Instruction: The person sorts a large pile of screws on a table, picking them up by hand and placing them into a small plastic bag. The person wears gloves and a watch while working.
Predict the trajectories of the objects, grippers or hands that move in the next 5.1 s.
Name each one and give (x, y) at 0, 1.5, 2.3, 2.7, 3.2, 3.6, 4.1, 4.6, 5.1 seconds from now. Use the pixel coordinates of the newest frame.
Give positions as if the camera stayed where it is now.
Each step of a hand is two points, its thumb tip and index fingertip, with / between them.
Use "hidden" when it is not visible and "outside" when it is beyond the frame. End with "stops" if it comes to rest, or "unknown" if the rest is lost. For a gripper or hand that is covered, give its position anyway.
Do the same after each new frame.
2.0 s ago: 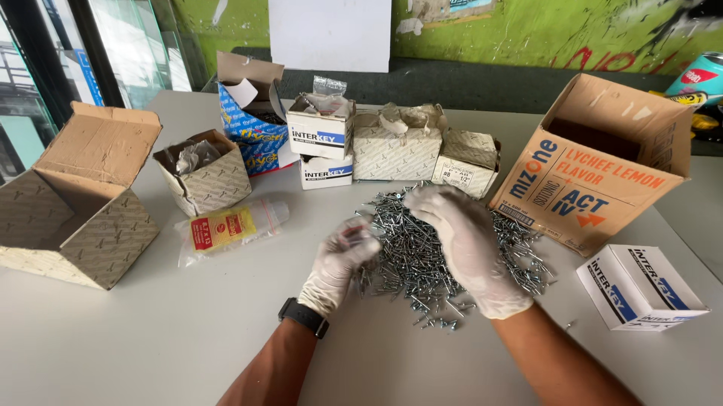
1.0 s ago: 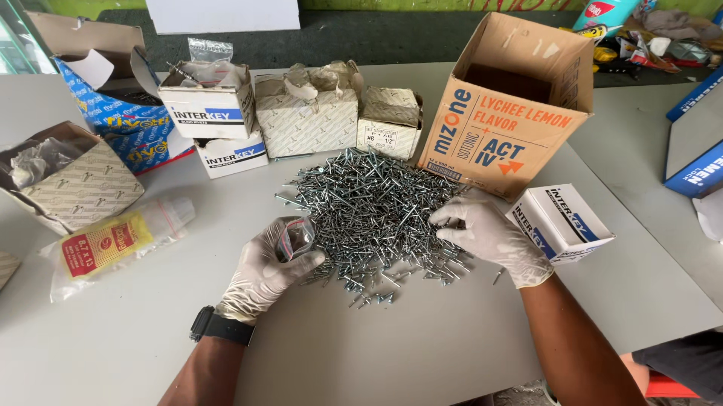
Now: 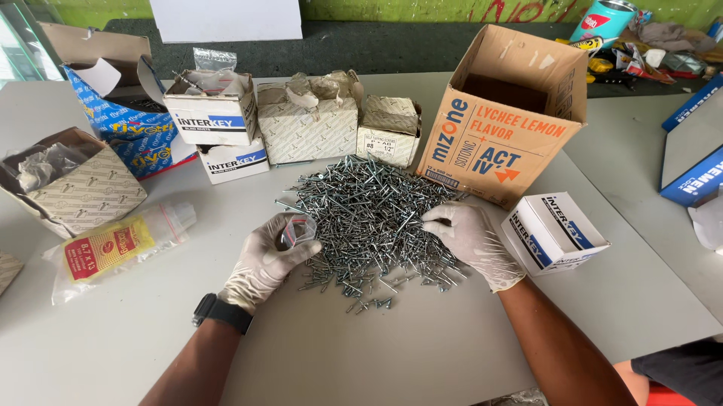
left hand: (322, 242)/(311, 225) (323, 250)/(312, 231) stops
right hand: (422, 226)/(420, 218) (414, 223)/(412, 214) (431, 214)/(426, 215) (450, 195)/(445, 199) (456, 201)/(460, 201) (445, 200)/(438, 196) (412, 229)/(411, 222) (442, 196)/(442, 197) (419, 217)/(421, 211)

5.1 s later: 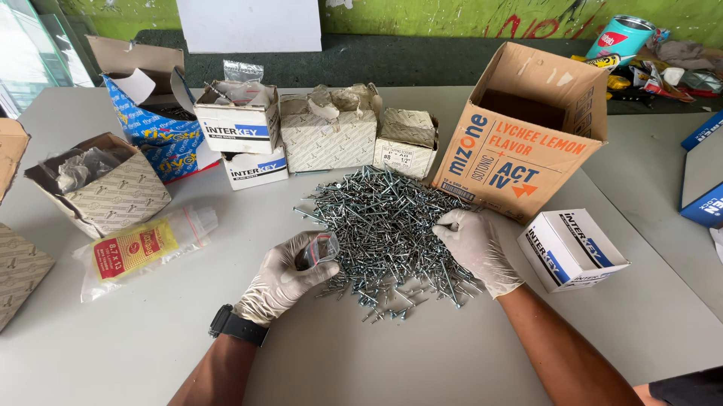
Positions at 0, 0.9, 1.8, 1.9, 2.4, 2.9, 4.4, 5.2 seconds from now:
small clear plastic zip bag: (320, 250) (317, 249) (317, 251) (317, 249) (317, 250) (317, 250) (315, 248) (304, 248)
left hand: (341, 264)/(336, 243) (338, 265)/(332, 243) (342, 263)/(334, 244) (343, 264)/(336, 242) (343, 264)/(336, 244) (342, 263)/(335, 244) (343, 267)/(333, 229) (342, 260)/(329, 232)
right hand: (434, 228)/(436, 223) (438, 242)/(436, 234) (441, 222)/(438, 216) (464, 212)/(457, 215) (444, 249)/(445, 244) (467, 218)/(463, 221) (446, 189)/(434, 194) (339, 169)/(303, 187)

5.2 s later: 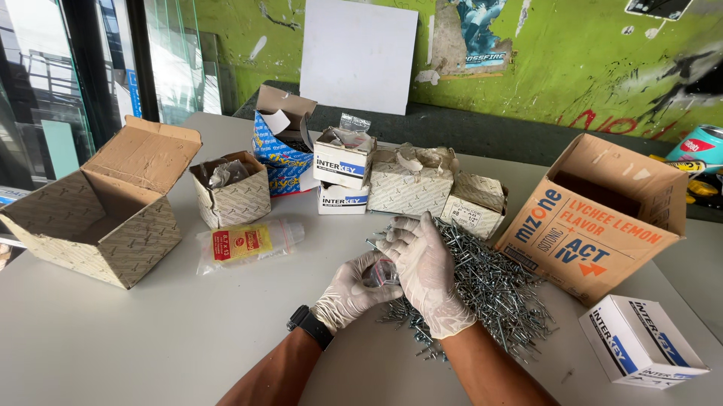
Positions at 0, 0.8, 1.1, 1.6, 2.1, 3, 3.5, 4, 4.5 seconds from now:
right hand: (428, 212)/(394, 221) (493, 300)/(488, 298) (490, 331)/(490, 324) (510, 286)/(505, 284) (509, 289)/(507, 284) (525, 276)/(522, 270) (506, 322)/(508, 315) (526, 284)/(515, 284) (422, 219)/(411, 212)

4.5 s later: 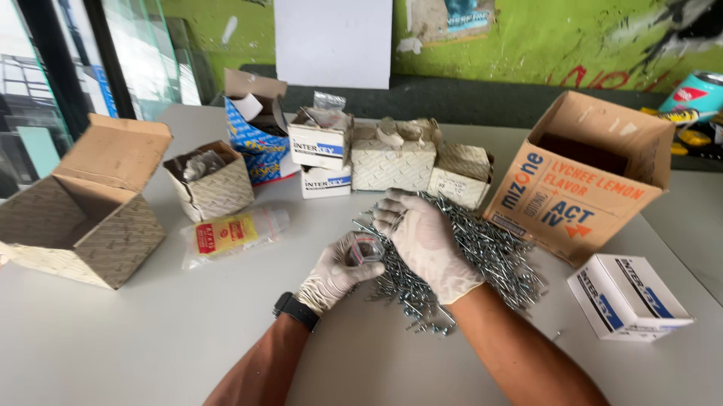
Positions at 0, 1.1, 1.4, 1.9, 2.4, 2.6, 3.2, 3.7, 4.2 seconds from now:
right hand: (399, 195)/(388, 190) (514, 292)/(510, 288) (518, 289)/(514, 284) (511, 283)/(508, 280) (502, 283)/(499, 259) (504, 287)/(494, 259) (505, 287)/(498, 249) (512, 272)/(502, 249) (504, 305)/(502, 300)

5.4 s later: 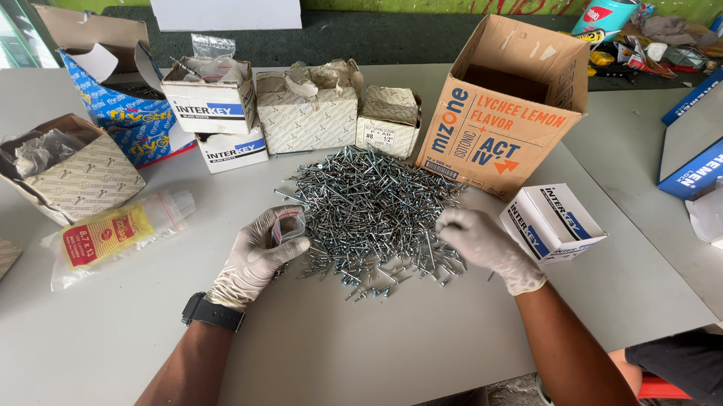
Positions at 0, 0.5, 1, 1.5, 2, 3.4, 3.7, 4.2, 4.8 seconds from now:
small handful of metal screws: hidden (452, 221) (451, 222) (450, 222) (449, 223) hidden (432, 204) (301, 191) hidden
left hand: (308, 242)/(299, 212) (308, 242)/(300, 214) (309, 240)/(300, 212) (308, 241)/(300, 211) (311, 241)/(302, 212) (315, 245)/(306, 216) (317, 244)/(307, 215) (321, 242)/(308, 210) (323, 246)/(311, 215)
right hand: (442, 233)/(436, 233) (461, 197)/(440, 204) (437, 247)/(436, 243) (433, 254)/(432, 251) (460, 205)/(441, 209) (427, 215)/(425, 214) (442, 189)/(420, 188) (304, 162)/(286, 159) (287, 174)/(269, 163)

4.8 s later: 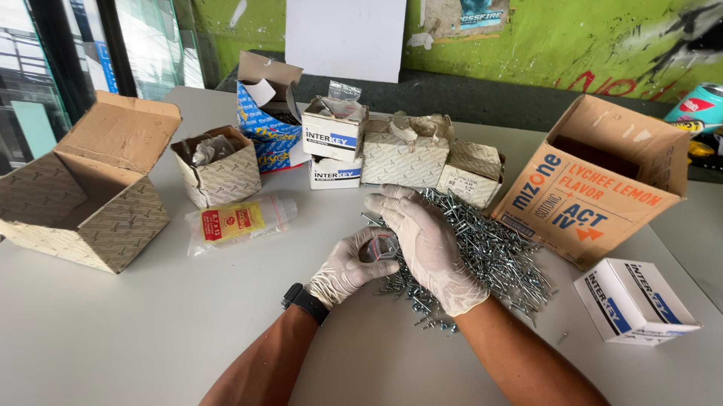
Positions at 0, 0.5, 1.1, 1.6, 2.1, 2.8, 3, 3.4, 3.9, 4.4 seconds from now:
small clear plastic zip bag: (380, 249) (379, 245) (379, 247) (379, 245) (375, 242) (377, 240) (378, 240) (351, 246) (356, 251) (359, 256)
large pile of metal screws: (465, 257) (465, 257) (465, 257) (465, 257) (465, 257) (442, 247) stops
left hand: (410, 269)/(401, 240) (396, 262)/(387, 231) (401, 266)/(393, 235) (405, 263)/(396, 235) (401, 259)/(391, 228) (401, 255)/(388, 225) (406, 257)/(392, 226) (349, 213)/(352, 210) (358, 220)/(371, 210) (356, 227)/(369, 217)
right hand: (398, 200)/(383, 189) (547, 302)/(542, 298) (547, 303)/(548, 297) (417, 226)/(408, 223) (478, 228)/(470, 210) (455, 256)/(465, 231) (424, 282)/(424, 240) (450, 282)/(439, 267) (463, 266)/(454, 256) (476, 281)/(469, 273)

